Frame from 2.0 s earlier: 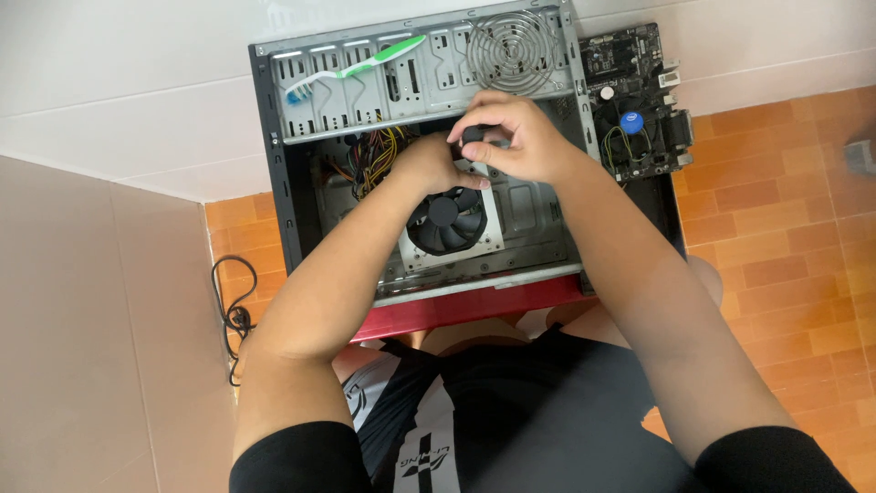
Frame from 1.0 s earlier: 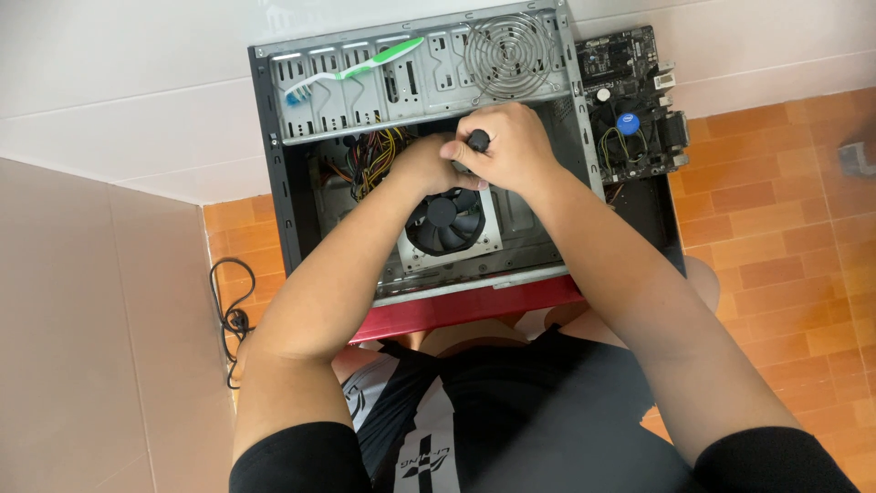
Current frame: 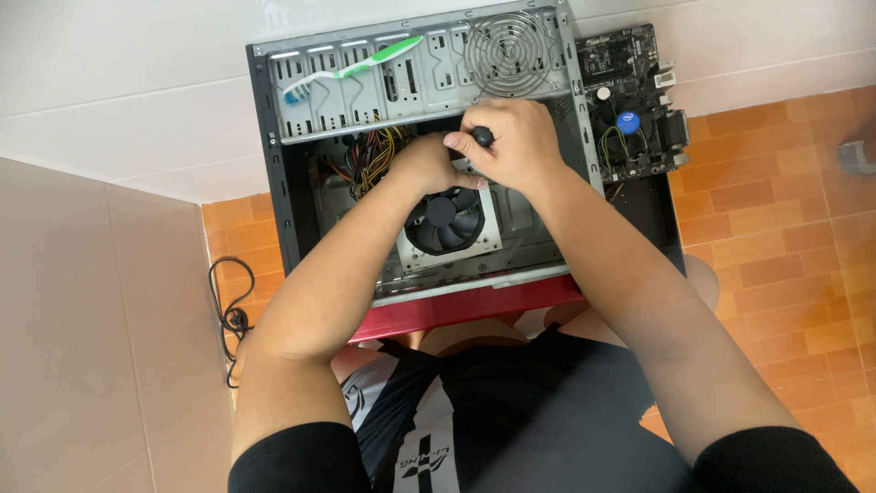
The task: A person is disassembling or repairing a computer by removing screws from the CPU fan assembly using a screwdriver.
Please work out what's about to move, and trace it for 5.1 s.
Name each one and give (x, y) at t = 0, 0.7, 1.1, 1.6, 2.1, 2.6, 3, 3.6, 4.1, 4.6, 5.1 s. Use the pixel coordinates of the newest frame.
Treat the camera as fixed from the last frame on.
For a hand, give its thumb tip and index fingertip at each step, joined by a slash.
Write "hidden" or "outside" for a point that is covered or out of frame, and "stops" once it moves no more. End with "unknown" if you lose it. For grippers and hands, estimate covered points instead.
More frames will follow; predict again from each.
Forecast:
right hand: (446, 132)/(469, 140) (459, 132)/(455, 129) (456, 129)/(469, 133) (460, 128)/(443, 113) (458, 130)/(450, 120) (469, 134)/(461, 134) (455, 140)/(459, 132) (462, 138)/(452, 132) (464, 122)/(458, 118) (463, 131)/(454, 123) (453, 138)/(460, 135)

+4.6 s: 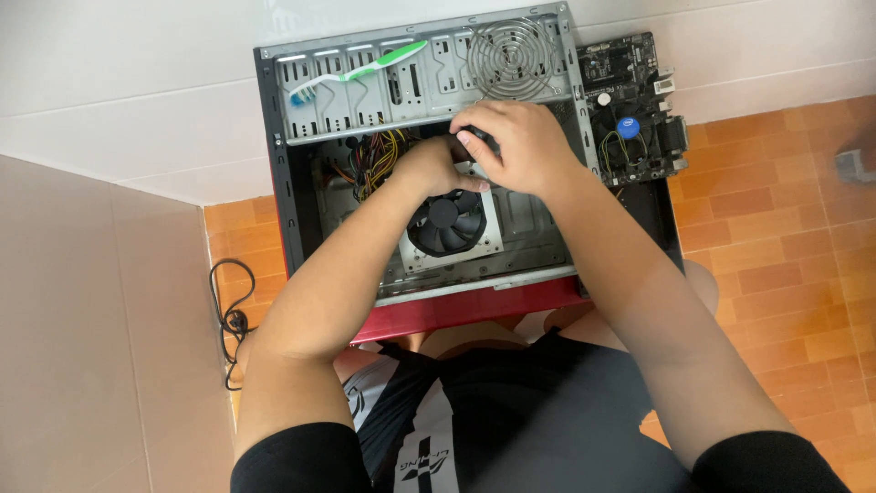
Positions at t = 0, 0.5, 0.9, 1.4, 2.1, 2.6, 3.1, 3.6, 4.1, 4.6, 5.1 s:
right hand: (465, 133)/(456, 125) (455, 139)/(462, 136) (461, 143)/(467, 135) (464, 137)/(458, 130) (461, 126)/(474, 135) (454, 143)/(466, 137) (461, 143)/(465, 148) (464, 132)/(471, 144) (448, 154)/(465, 151) (467, 141)/(475, 134) (456, 138)/(472, 148)

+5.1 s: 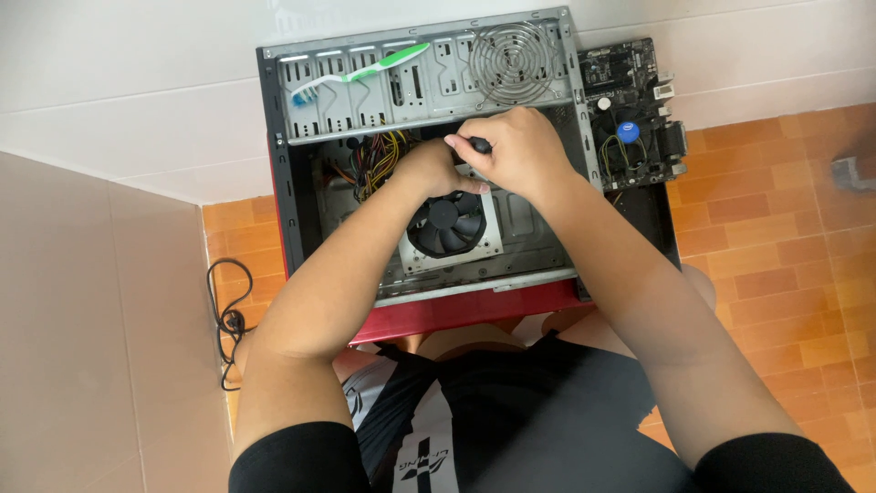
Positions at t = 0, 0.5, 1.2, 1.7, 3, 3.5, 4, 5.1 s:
black-handled screwdriver: (479, 145) (485, 129) (483, 145) (476, 152) (481, 141) (467, 158) (466, 153) (489, 128)
right hand: (458, 138)/(474, 148) (461, 115)/(481, 137) (468, 135)/(462, 147) (467, 118)/(445, 124) (487, 105)/(461, 96) (458, 143)/(429, 127) (448, 136)/(415, 138) (495, 110)/(484, 117)

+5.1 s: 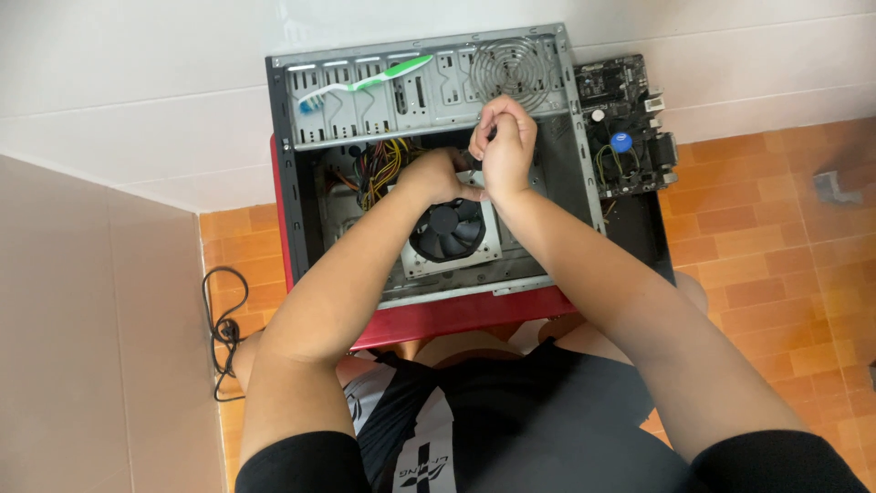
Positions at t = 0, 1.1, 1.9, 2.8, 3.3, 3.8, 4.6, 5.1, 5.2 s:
black-handled screwdriver: (489, 137) (474, 153) (479, 140) (479, 156) (521, 113) (518, 104) (447, 102) stops
right hand: (495, 119)/(484, 126) (463, 138)/(427, 134) (491, 91)/(480, 147) (523, 91)/(498, 132) (539, 108)/(567, 64) (556, 69)/(555, 64) (454, 103)/(464, 89) (457, 116)/(452, 100) (458, 115)/(452, 103)

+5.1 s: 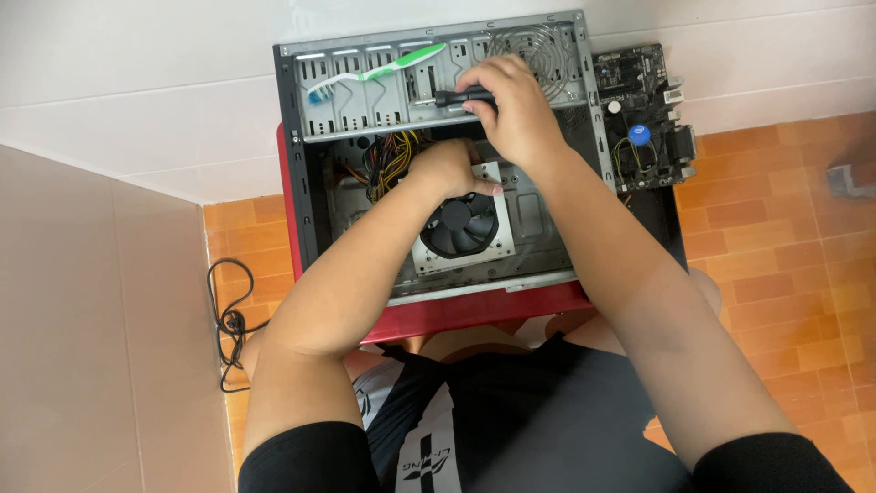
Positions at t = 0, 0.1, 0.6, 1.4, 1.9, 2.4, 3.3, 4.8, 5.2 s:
left hand: (494, 195)/(475, 167) (493, 195)/(474, 168) (496, 192)/(472, 170) (485, 193)/(471, 170) (480, 188)/(463, 170) (475, 213)/(457, 158) (418, 281)/(425, 187) stops
right hand: (470, 107)/(465, 91) (470, 107)/(465, 93) (511, 200)/(500, 160) (512, 263)/(481, 168) (511, 259)/(487, 174) (513, 263)/(486, 180) (505, 261)/(480, 178) stops

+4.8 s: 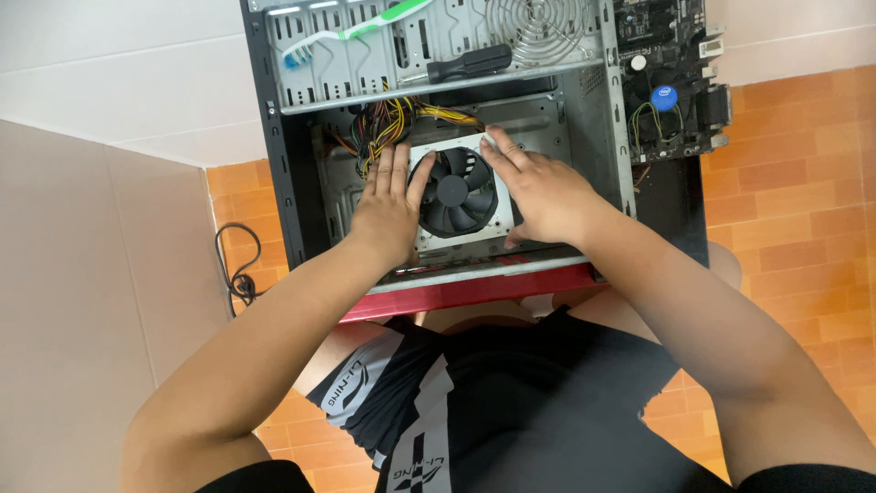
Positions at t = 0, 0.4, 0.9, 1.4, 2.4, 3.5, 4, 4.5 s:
left hand: (414, 257)/(426, 151) (412, 258)/(425, 151) (409, 258)/(426, 154) (421, 275)/(426, 152) (488, 250)/(495, 135) (496, 252)/(502, 211) (493, 244)/(503, 209) (499, 245)/(506, 217)
right hand: (513, 246)/(486, 148) (511, 251)/(484, 148) (507, 222)/(484, 149) (505, 224)/(484, 151) (507, 229)/(508, 168) (505, 225)/(519, 170) (519, 211)/(530, 156) (668, 229)/(671, 221)

